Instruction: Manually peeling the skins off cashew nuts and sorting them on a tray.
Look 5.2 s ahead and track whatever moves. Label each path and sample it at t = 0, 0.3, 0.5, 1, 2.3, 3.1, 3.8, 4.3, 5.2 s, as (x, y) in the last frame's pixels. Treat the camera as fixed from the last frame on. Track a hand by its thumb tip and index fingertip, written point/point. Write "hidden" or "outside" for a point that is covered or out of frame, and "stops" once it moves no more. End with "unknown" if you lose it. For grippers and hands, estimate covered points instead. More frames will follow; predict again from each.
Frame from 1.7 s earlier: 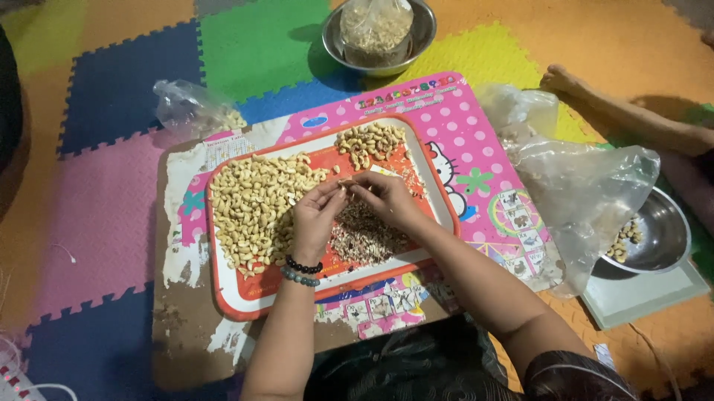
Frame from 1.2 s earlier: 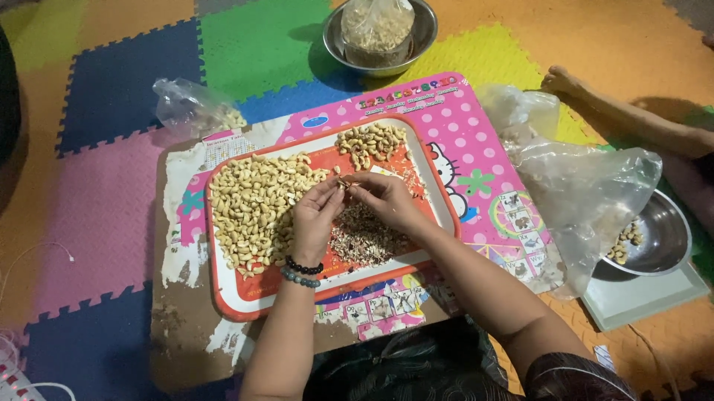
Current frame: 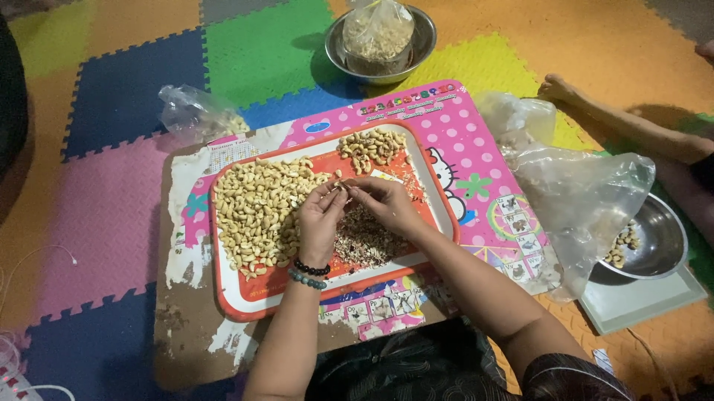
left hand: (343, 193)/(336, 183) (342, 192)/(336, 184) (343, 193)/(338, 185) (345, 194)/(340, 185) (342, 184)/(342, 174) (342, 181)/(333, 167) (342, 183)/(336, 166) (340, 186)/(336, 173) (316, 186)/(314, 169)
right hand: (349, 190)/(343, 180) (349, 192)/(343, 182) (351, 193)/(345, 187) (349, 193)/(346, 183) (355, 190)/(350, 178) (352, 181)/(343, 173) (349, 184)/(344, 178) (351, 187)/(344, 181) (372, 182)/(361, 161)

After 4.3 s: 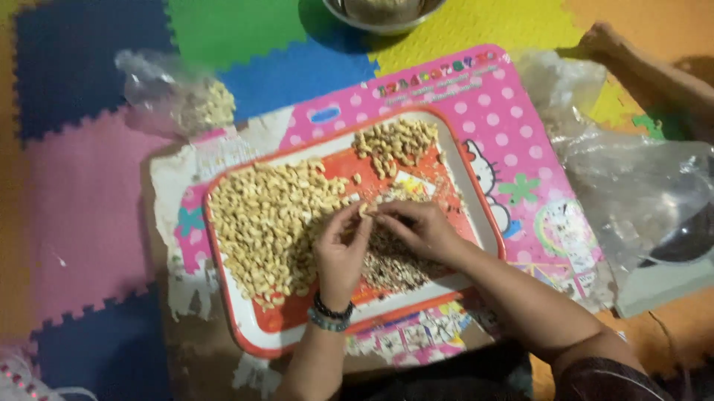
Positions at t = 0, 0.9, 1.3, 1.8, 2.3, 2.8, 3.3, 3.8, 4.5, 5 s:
cashew nut: hidden hidden hidden (374, 222) (364, 227) (376, 224) (373, 223) (374, 221) (375, 223) (317, 206)
left hand: (368, 219)/(361, 201) (339, 221)/(336, 203) (324, 225)/(310, 204) (370, 225)/(370, 213) (354, 221)/(363, 215) (365, 221)/(365, 208) (365, 222)/(366, 209) (370, 225)/(366, 206) (372, 227)/(366, 209) (329, 219)/(329, 199)
right hand: (381, 220)/(372, 212) (399, 199)/(385, 175) (415, 198)/(403, 171) (368, 233)/(379, 188) (396, 225)/(388, 202) (388, 241)/(380, 220) (389, 237)/(379, 223) (390, 236)/(384, 210) (392, 232)/(383, 215) (413, 214)/(412, 189)

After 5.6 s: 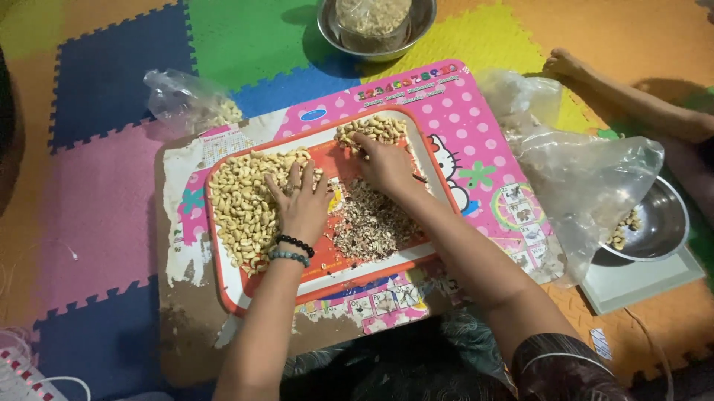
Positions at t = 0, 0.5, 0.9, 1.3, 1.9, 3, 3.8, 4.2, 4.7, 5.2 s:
left hand: (333, 191)/(323, 175) (338, 180)/(340, 168) (337, 185)/(340, 176) (335, 185)/(336, 174) (336, 186)/(336, 176) (341, 188)/(337, 174) (345, 189)/(342, 180) stops
right hand: (356, 163)/(353, 140) (343, 179)/(347, 134) (361, 176)/(357, 153) (351, 192)/(343, 180) (351, 192)/(345, 184) (357, 192)/(350, 176) (358, 191)/(349, 180) (351, 192)/(345, 174) (355, 188)/(352, 173) (351, 191)/(345, 178)

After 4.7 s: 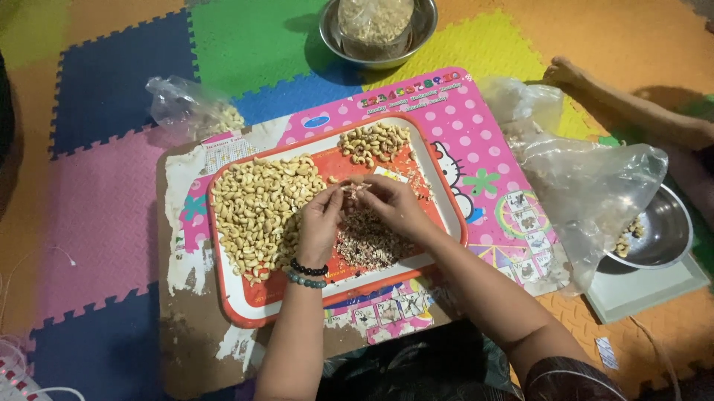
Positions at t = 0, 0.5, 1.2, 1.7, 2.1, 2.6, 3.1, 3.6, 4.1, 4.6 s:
small thin peeling knife: hidden hidden (424, 210) (423, 214) (428, 209) (433, 203) (438, 199) hidden hidden hidden
left hand: (341, 189)/(343, 184) (337, 189)/(342, 186) (350, 194)/(351, 191) (344, 192)/(347, 185) (345, 194)/(340, 181) (321, 186)/(304, 166) (341, 193)/(337, 181) (354, 194)/(350, 178) (344, 192)/(343, 185) (357, 201)/(359, 194)
right hand: (358, 192)/(355, 178) (354, 195)/(347, 183) (361, 191)/(351, 182) (361, 193)/(353, 182) (383, 161)/(377, 148) (375, 174)/(367, 147) (376, 176)/(374, 161) (353, 186)/(365, 148) (373, 175)/(380, 140) (383, 167)/(383, 143)

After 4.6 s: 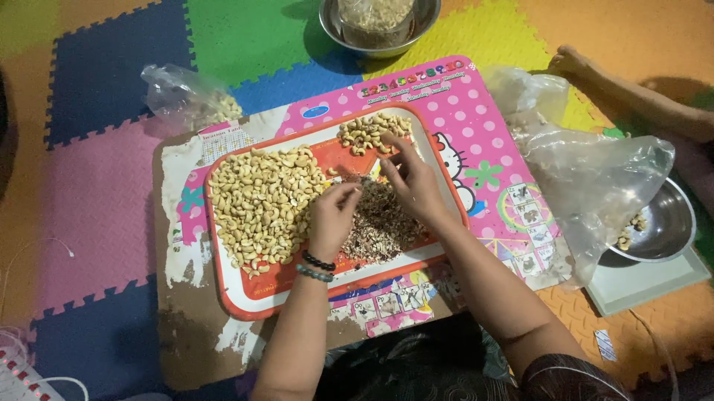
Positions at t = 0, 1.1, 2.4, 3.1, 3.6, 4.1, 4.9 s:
cashew nut: hidden hidden (359, 173) (338, 175) (343, 174) stops
left hand: (357, 194)/(359, 186) (346, 186)/(342, 175) (359, 189)/(352, 169) (338, 181)/(337, 167) (342, 184)/(339, 170) (345, 184)/(348, 175) (348, 183)/(348, 174)
right hand: (384, 159)/(384, 134) (365, 188)/(356, 176) (361, 177)/(373, 140) (362, 181)/(356, 162) (356, 186)/(350, 168) (356, 188)/(350, 173) (356, 191)/(352, 175)

